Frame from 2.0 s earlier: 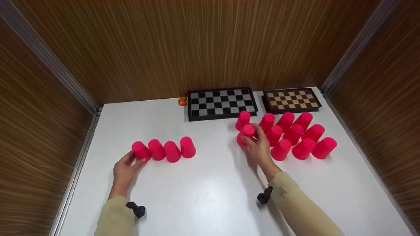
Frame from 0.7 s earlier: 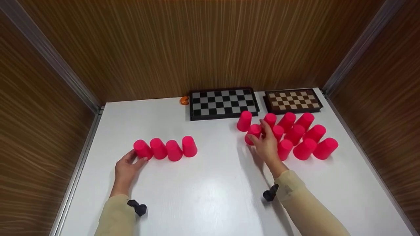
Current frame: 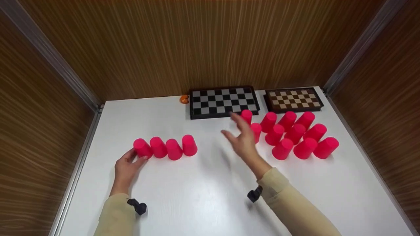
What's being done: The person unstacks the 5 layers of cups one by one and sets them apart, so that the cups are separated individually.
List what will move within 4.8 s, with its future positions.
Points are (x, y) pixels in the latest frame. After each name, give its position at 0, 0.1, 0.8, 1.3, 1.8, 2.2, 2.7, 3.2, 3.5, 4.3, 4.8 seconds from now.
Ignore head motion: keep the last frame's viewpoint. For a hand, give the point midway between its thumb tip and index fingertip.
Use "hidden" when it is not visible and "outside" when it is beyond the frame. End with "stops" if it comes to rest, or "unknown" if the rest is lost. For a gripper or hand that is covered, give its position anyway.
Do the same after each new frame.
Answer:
pink plastic cup: (189, 145) (189, 145) (188, 145) (193, 146) (212, 145) (234, 145) (252, 146) (257, 147) stops
right hand: (229, 120) (218, 125) (191, 139) (195, 140) (216, 137) (238, 138) (257, 140) (261, 140) (262, 141) (263, 139) (259, 127)

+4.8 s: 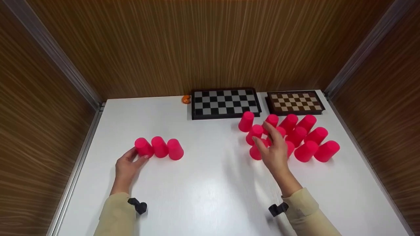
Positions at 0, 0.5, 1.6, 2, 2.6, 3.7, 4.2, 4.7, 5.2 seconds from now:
pink plastic cup: (175, 149) (175, 149) (175, 149) (178, 148) (213, 128) (225, 124) stops
right hand: (261, 129) (205, 126) (176, 144) (180, 142) (216, 121) (230, 116) (223, 110) (172, 131) (160, 140)

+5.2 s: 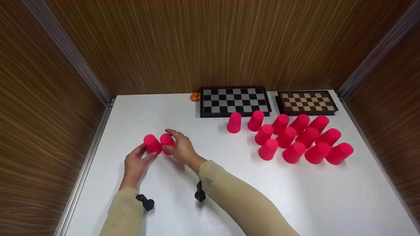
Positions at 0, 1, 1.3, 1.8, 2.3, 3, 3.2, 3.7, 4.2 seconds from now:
pink plastic cup: (167, 144) (203, 139) (223, 142) (239, 150) stops
pink plastic cup: (152, 144) (152, 144) (152, 144) (152, 144) (152, 144) (157, 145) (169, 140) (208, 134) (219, 135)
left hand: (155, 146) (154, 146) (155, 146) (155, 146) (154, 146) (159, 138) (170, 133) (213, 126) (225, 127)
right hand: (169, 137) (206, 133) (227, 135) (243, 144) stops

